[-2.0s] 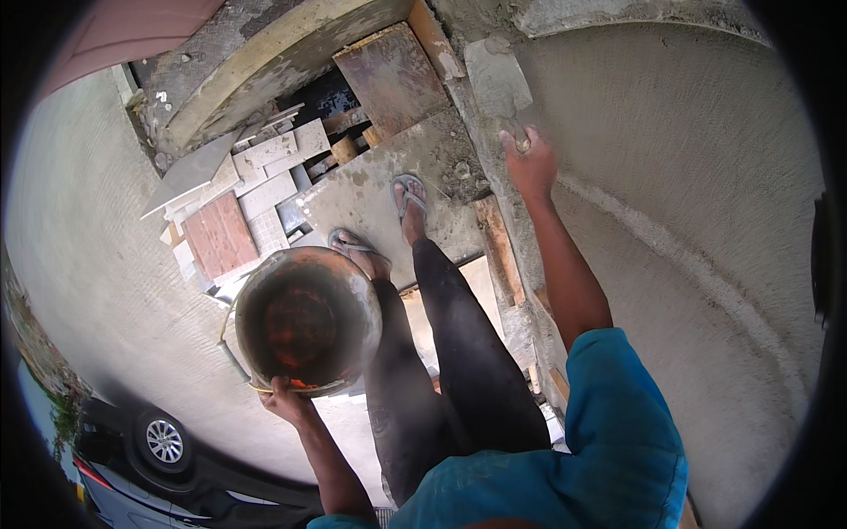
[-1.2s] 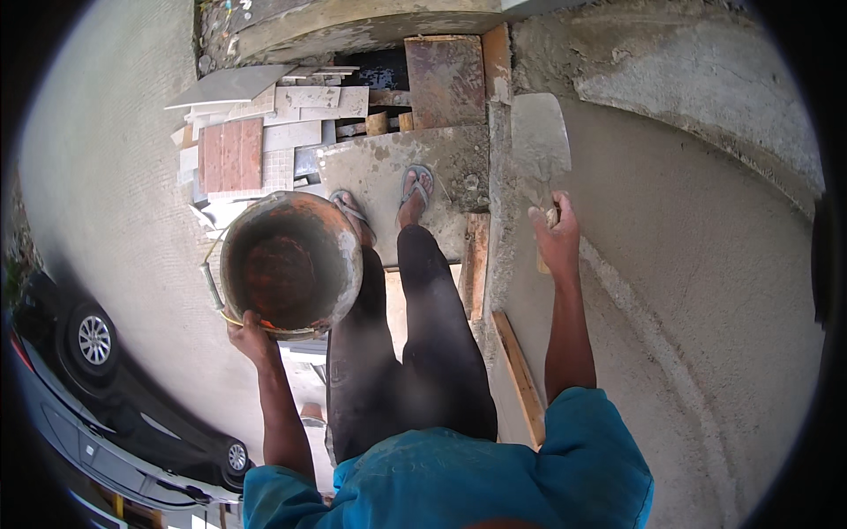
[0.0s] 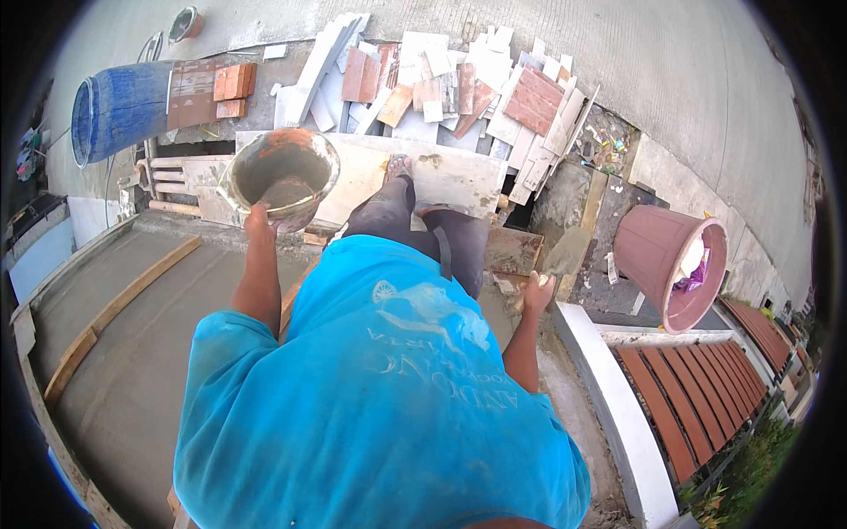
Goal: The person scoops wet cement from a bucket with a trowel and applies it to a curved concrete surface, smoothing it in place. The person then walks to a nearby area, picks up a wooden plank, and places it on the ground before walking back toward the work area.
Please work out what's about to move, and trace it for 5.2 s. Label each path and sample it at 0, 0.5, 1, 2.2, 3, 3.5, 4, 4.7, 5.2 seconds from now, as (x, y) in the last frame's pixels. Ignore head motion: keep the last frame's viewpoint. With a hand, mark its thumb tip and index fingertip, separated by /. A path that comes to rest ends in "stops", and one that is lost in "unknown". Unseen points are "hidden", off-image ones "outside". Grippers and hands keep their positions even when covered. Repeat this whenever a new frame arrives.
cement-stained bucket: (283, 177) (295, 252) (300, 293) (214, 233) (159, 169) (153, 75) (168, 23) (166, 13) outside
wooden-handled trowel: (561, 262) (753, 168) hidden (358, 20) outside outside outside hidden outside
left hand: (267, 205)/(263, 205) (292, 288)/(291, 286) (309, 332)/(307, 329) (218, 260)/(227, 261) (157, 183)/(166, 187) (150, 81)/(158, 89) (167, 27)/(174, 31) (170, 3)/(177, 8) outside
right hand: (534, 273)/(547, 275) (679, 136)/(686, 142) (540, 245)/(540, 246) (357, 50)/(367, 54) outside outside outside unknown

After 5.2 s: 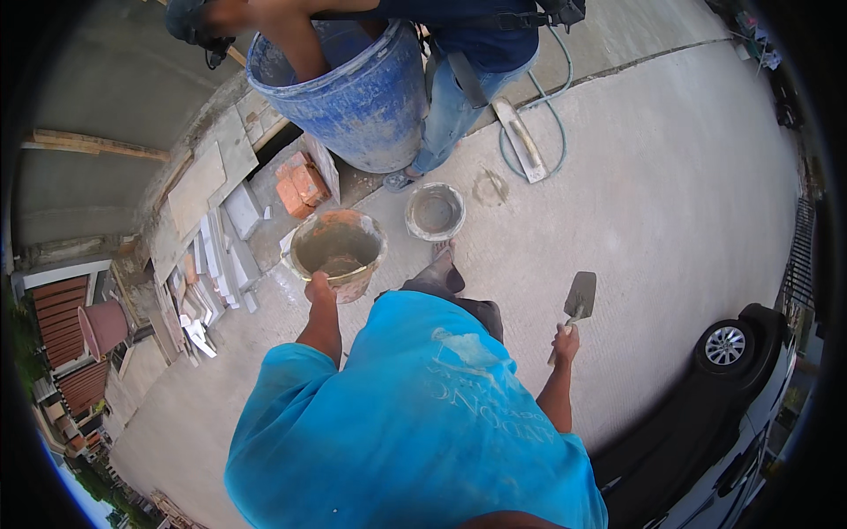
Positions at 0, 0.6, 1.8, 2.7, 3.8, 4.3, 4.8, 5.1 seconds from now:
cement-stained bucket: (336, 253) (352, 272) (356, 257) (319, 288) (380, 216) (373, 209) stops
wooden-handled trowel: (577, 305) (582, 282) (477, 212) (471, 211) (466, 208) (385, 211) stops
left hand: (324, 274)/(320, 272) (346, 297)/(343, 299) (338, 284)/(334, 285) (313, 319)/(311, 321) (348, 240)/(343, 244) (314, 316)/(316, 319) (322, 266)/(323, 270) (348, 239)/(342, 229)
right hand: (558, 326)/(563, 327) (575, 301)/(576, 304) (485, 240)/(498, 233) (475, 232)/(486, 227) (468, 230)/(482, 230) (388, 227)/(397, 220) (471, 247)/(476, 247) (524, 291)/(524, 291)

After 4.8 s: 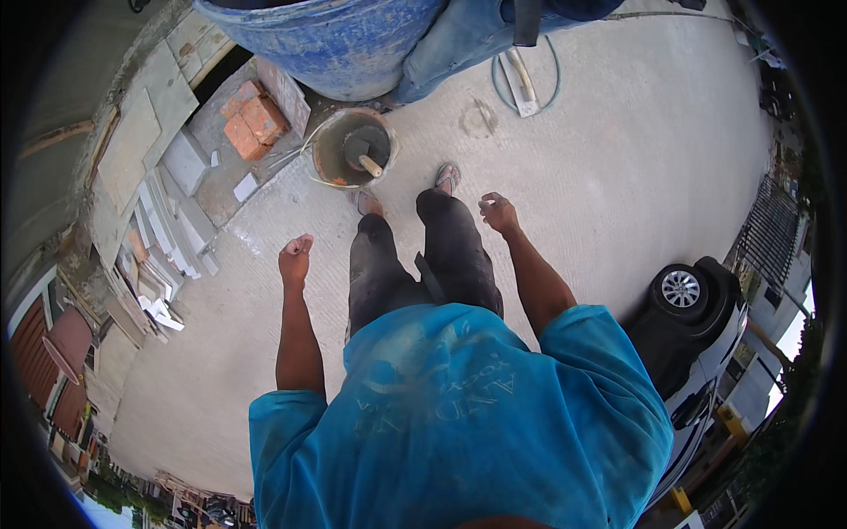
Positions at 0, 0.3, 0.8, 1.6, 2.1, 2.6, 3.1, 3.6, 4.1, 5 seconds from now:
left hand: (310, 239)/(309, 240) (342, 205)/(332, 193) (517, 128)/(506, 127) (560, 30)/(558, 31) outside outside outside unknown
right hand: (480, 204)/(483, 202) (529, 249)/(527, 248) (632, 209)/(629, 205) (650, 160)/(647, 160) outside outside outside outside outside outside

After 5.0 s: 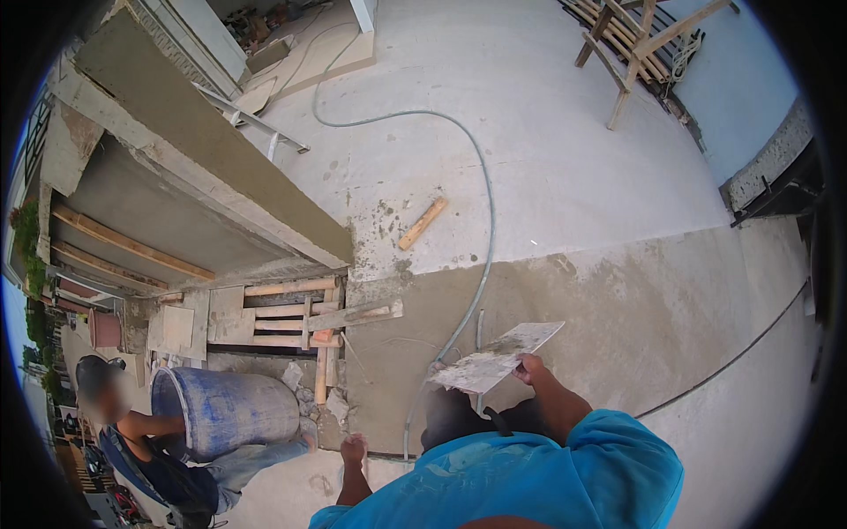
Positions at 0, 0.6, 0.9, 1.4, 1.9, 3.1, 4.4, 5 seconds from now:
cement-splattered white tile: (496, 357) (650, 462) (654, 498) (620, 470) (653, 515) outside hidden hidden
left hand: (358, 441)/(361, 436) (572, 313)/(572, 316) (643, 299)/(638, 298) (736, 358)/(733, 358) (731, 406)/(728, 407) (735, 495)/(734, 495) unknown
right hand: (516, 355)/(515, 356) (647, 472)/(645, 471) (643, 500)/(640, 501) (608, 465)/(605, 466) (649, 519)/(645, 520) unknown

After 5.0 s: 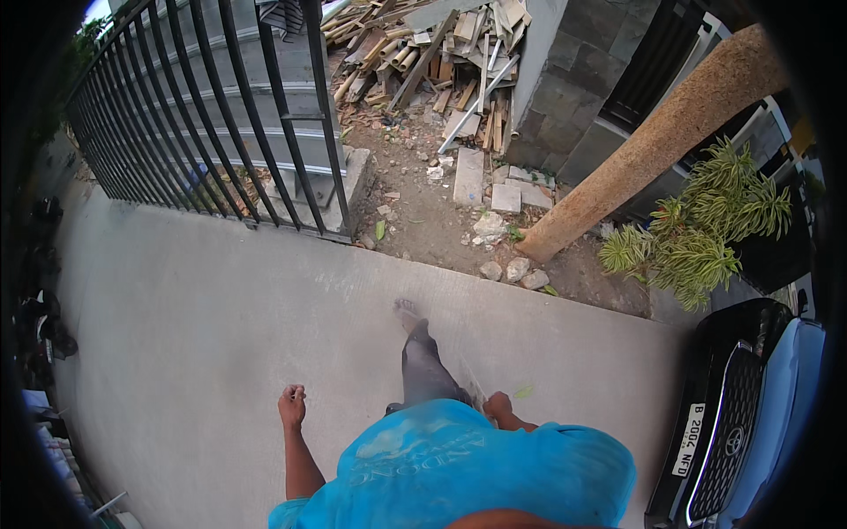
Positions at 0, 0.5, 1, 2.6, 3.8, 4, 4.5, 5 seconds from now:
cement-splattered white tile: (479, 399) (506, 0) outside hidden hidden hidden hidden hidden
left hand: (299, 389)/(301, 390) (280, 382)/(282, 382) (319, 426)/(321, 425) outside outside outside outside unknown
right hand: (485, 404)/(490, 403) outside (423, 269)/(423, 269) unknown

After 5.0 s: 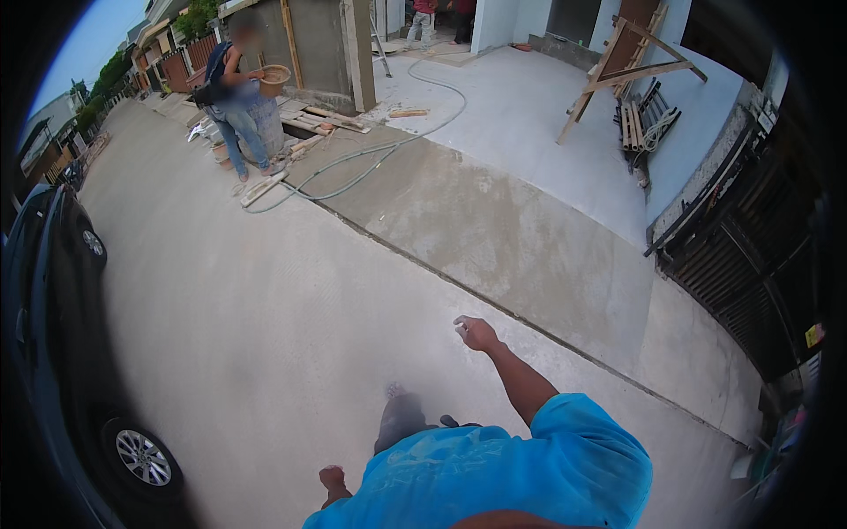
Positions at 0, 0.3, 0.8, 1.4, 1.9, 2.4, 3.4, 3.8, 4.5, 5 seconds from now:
left hand: (333, 464)/(337, 467) (298, 367)/(300, 370) (276, 295)/(282, 299) (282, 220)/(287, 225) (308, 156)/(306, 160) (312, 132)/(313, 137) (361, 123)/(363, 126) stops
right hand: (458, 330)/(456, 324) (520, 387)/(519, 391) (419, 230)/(421, 232) (412, 186)/(415, 186) (419, 176)/(421, 177) (394, 100)/(395, 101) (412, 114)/(417, 120) (416, 107)/(423, 112) (425, 111)/(431, 107) (411, 107)/(414, 102)

